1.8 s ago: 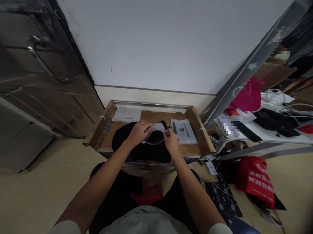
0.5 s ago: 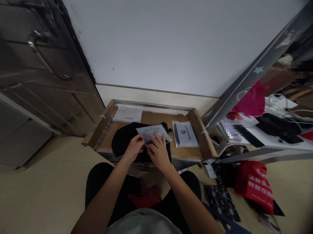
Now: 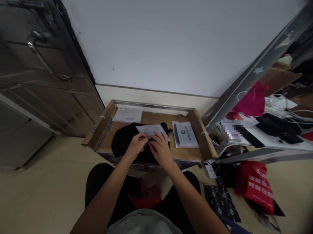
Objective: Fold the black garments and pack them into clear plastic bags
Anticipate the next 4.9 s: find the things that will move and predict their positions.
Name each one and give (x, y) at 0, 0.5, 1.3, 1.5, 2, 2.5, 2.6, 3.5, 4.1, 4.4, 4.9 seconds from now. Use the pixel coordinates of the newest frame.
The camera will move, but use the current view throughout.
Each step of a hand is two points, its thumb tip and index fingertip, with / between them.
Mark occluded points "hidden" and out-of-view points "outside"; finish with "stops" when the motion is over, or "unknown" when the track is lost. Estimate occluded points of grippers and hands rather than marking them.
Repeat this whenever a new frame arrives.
clear plastic bag with black garment inside: (152, 133) (150, 132) (153, 133) (151, 137) (152, 136) (152, 137) (152, 137) (152, 137) (163, 131) (186, 134) (188, 133)
left hand: (149, 141)/(147, 139) (147, 139)/(142, 135) (138, 134)/(136, 132) (135, 139)/(134, 138) (151, 134)/(153, 128) (149, 135)/(152, 129) (149, 136)/(152, 129) (141, 132)/(142, 126) (135, 129)/(136, 127) (135, 131)/(137, 129) (132, 133)/(135, 130)
right hand: (151, 145)/(148, 145) (155, 141)/(152, 143) (172, 143)/(168, 143) (170, 149)/(165, 148) (155, 134)/(154, 128) (154, 136)/(155, 128) (154, 136)/(155, 128) (163, 136)/(166, 130) (179, 132)/(175, 128) (189, 145)/(187, 141) (175, 140)/(172, 137)

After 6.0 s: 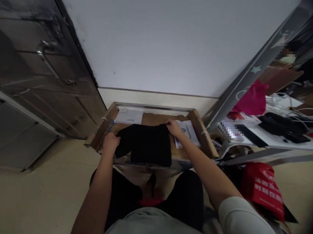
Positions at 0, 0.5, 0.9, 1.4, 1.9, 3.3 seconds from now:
black garment: (147, 142) (148, 142) (150, 144) (149, 143) (148, 134) (146, 133)
left hand: (120, 137)/(118, 136) (119, 132)/(119, 133) (148, 133)/(148, 135) (142, 126)/(140, 125) (139, 117)/(139, 116) (142, 138)/(137, 131)
right hand: (168, 125)/(165, 123) (168, 125)/(166, 124) (168, 124)/(165, 123) (168, 124)/(166, 123) (171, 115)/(169, 114) (154, 142)/(155, 132)

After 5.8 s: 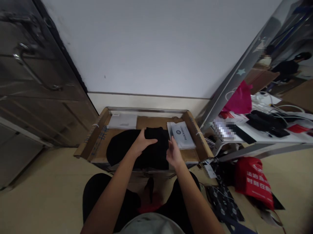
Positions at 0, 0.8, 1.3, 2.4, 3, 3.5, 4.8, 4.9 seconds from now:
black garment: (156, 142) (156, 143) (156, 142) (156, 141) (156, 141) (158, 143) (152, 138) (152, 138)
clear plastic bag: (123, 121) (123, 121) (123, 121) (126, 120) (130, 118) (154, 125) (154, 132) (153, 132)
left hand: (157, 141)/(151, 129) (155, 141)/(153, 139) (153, 143)/(150, 139) (123, 126)/(124, 124) (128, 124)/(133, 123) (145, 130)/(148, 130) (154, 135)/(155, 135) (154, 135)/(154, 135)
right hand: (168, 137)/(161, 138) (165, 139)/(162, 137) (160, 145)/(160, 140) (159, 143)/(158, 140) (159, 144)/(158, 140) (160, 145)/(161, 139) (152, 135)/(157, 128) (151, 134)/(156, 127)

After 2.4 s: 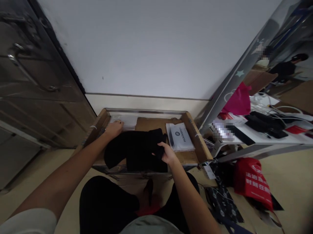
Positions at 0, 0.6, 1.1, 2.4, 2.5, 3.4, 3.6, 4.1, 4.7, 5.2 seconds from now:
black garment: (155, 143) (155, 143) (156, 145) (151, 140) (151, 140) (150, 134) (147, 141) hidden hidden hidden
clear plastic bag: (124, 122) (128, 120) (150, 127) (152, 132) (152, 132) (150, 136) (147, 142) (149, 142) (147, 144) (148, 145)
left hand: (121, 127)/(122, 126) (127, 126)/(131, 125) (144, 132)/(147, 131) (153, 137)/(153, 137) (152, 137)/(153, 136) (149, 126)/(148, 128) (152, 131)/(150, 132) (140, 131)/(141, 132) (141, 133)/(142, 134) (140, 132)/(138, 132)
right hand: (158, 145)/(157, 142) (158, 146)/(157, 141) (159, 147)/(160, 141) (150, 137)/(155, 130) (150, 136)/(155, 129) (164, 143)/(162, 124) (160, 141)/(154, 128) (163, 135)/(161, 135) (157, 139)/(157, 136) (161, 135)/(160, 136)

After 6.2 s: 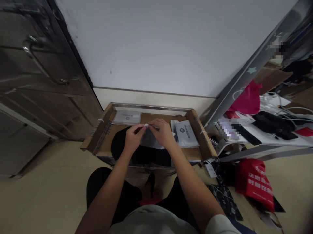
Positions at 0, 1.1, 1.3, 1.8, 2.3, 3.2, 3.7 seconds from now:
clear plastic bag: (153, 138) (149, 124) (149, 135) (149, 135) (149, 136) (148, 136) (153, 136)
left hand: (146, 128)/(147, 127) (130, 128)/(132, 130) (135, 136)/(138, 135) (148, 133)/(149, 127) (146, 134)/(148, 127) (133, 128)/(134, 127) (129, 128)/(132, 128)
right hand: (149, 126)/(146, 126) (172, 133)/(167, 130) (165, 145)/(160, 139) (151, 134)/(149, 127) (152, 134)/(153, 127) (161, 134)/(157, 132) (169, 133)/(164, 133)

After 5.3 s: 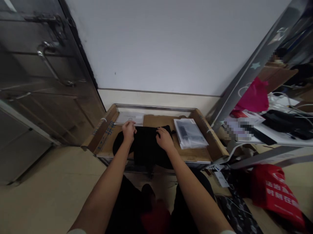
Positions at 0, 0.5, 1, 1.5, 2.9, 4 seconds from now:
black garment: (147, 145) (148, 144) (147, 145) (146, 144) (150, 144) (147, 135)
left hand: (136, 122)/(136, 123) (123, 117)/(126, 118) (124, 138)/(122, 133) (123, 128)/(121, 128) (136, 126)/(136, 123) (136, 127)/(140, 126)
right hand: (158, 135)/(155, 131) (161, 134)/(157, 131) (160, 133)/(158, 130) (164, 132)/(160, 125) (166, 126)/(165, 124) (163, 139)/(157, 135)

